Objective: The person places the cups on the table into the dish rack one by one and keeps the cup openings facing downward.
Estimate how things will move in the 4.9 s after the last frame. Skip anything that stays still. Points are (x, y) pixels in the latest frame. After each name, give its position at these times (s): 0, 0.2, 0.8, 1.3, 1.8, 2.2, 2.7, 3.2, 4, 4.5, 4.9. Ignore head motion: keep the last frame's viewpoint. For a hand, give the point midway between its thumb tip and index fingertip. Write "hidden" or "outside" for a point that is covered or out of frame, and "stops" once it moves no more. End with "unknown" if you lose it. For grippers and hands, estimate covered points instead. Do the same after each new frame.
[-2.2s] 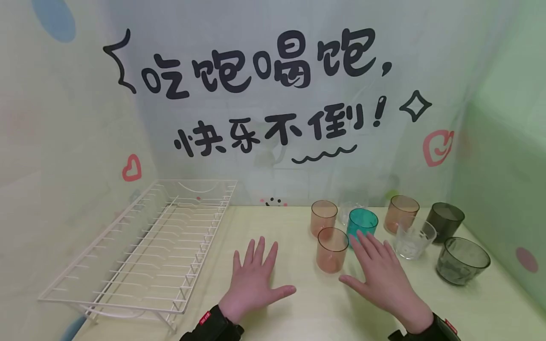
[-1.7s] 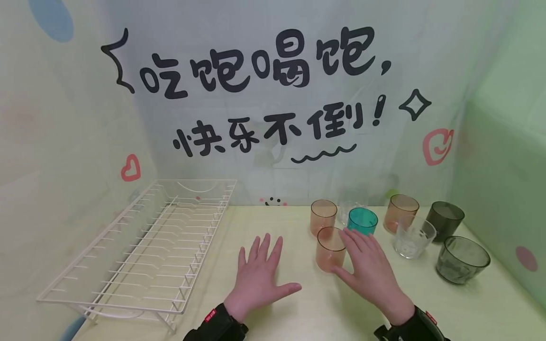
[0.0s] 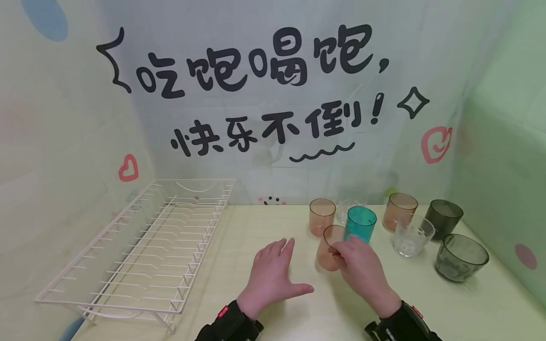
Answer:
pink translucent cup: (331, 247) (331, 247) (335, 235) (341, 223) (341, 215) (336, 215) (325, 217) (317, 221) (314, 224) (309, 226) (304, 230)
left hand: (297, 259) (298, 259) (300, 249) (301, 236) (302, 227) (304, 222) (303, 219) (304, 218) (299, 218) (294, 218) (290, 223)
right hand: (326, 251) (327, 249) (335, 238) (342, 228) (346, 221) (342, 220) (335, 221) (329, 223) (325, 225) (330, 227) (337, 232)

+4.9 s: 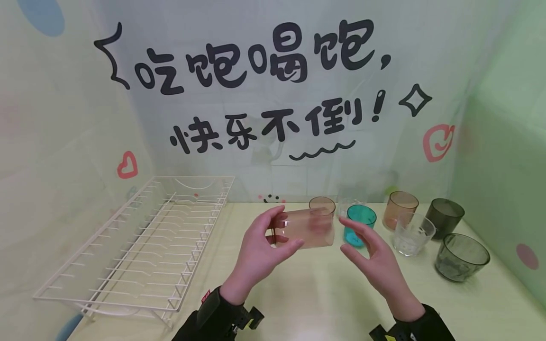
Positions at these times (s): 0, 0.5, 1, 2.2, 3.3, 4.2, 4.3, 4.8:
pink translucent cup: (303, 228) (291, 228) (278, 217) (244, 195) (206, 185) (182, 190) (181, 190) (172, 193)
left hand: (289, 221) (280, 223) (269, 211) (235, 188) (199, 176) (175, 183) (175, 182) (169, 187)
right hand: (337, 230) (343, 236) (343, 238) (346, 246) (358, 255) (363, 253) stops

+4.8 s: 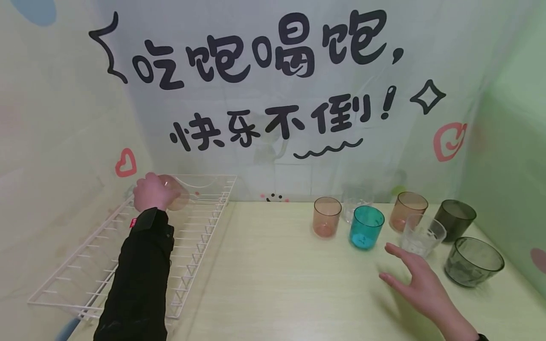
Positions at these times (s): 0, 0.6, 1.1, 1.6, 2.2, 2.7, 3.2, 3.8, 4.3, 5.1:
left hand: (169, 186) (163, 188) (165, 184) (166, 188) (165, 183) (158, 179) (156, 179) (158, 173) (166, 165) (192, 169)
right hand: (374, 256) (373, 256) (375, 257) (381, 252) (386, 247) (385, 245) (386, 238) (381, 235) (375, 229) (365, 224)

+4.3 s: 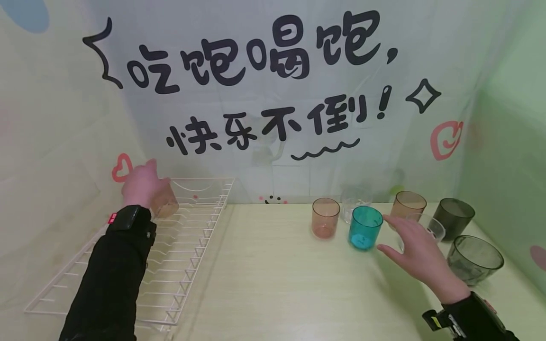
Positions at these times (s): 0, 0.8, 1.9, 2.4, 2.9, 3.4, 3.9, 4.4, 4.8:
teal translucent cup: (365, 227) (365, 227) (364, 228) (365, 230) (371, 234) (374, 225) (369, 212) (363, 199) (358, 193)
left hand: (163, 169) (189, 173) (235, 190) (249, 194) (259, 195) (265, 194) (271, 191) (280, 190) (288, 189)
right hand: (373, 230) (364, 224) (354, 228) (360, 231) (368, 235) (372, 231) (371, 221) (369, 213) (366, 208)

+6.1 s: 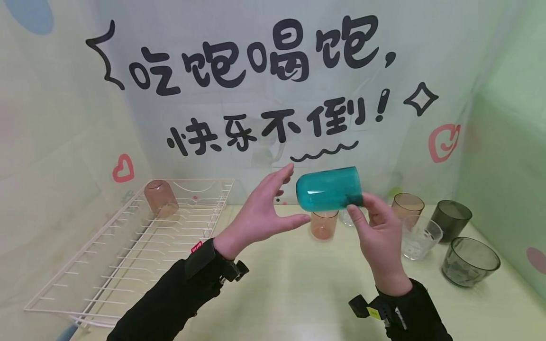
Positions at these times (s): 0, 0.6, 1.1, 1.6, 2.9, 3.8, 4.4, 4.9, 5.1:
teal translucent cup: (328, 189) (322, 191) (319, 193) (315, 195) (287, 190) (256, 178) (236, 171) (220, 168) (216, 169)
left hand: (297, 189) (301, 190) (299, 190) (297, 190) (271, 185) (243, 173) (224, 165) (208, 162) (203, 163)
right hand: (344, 200) (339, 200) (335, 203) (338, 202) (345, 215) (356, 226) (364, 230) (370, 233) (371, 235)

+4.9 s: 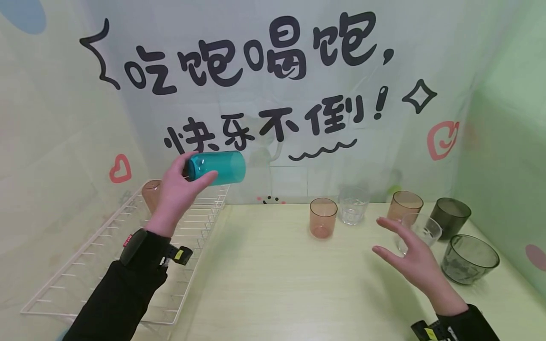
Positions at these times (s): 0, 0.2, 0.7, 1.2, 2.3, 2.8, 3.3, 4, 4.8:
teal translucent cup: (218, 168) (213, 168) (202, 171) (195, 178) (199, 191) (203, 196) stops
left hand: (205, 162) (200, 163) (192, 165) (186, 171) (192, 183) (198, 187) (200, 189) (201, 186) (202, 178)
right hand: (369, 232) (370, 234) (372, 238) (373, 240) (375, 245) (380, 244) (381, 247) (387, 241) (403, 231)

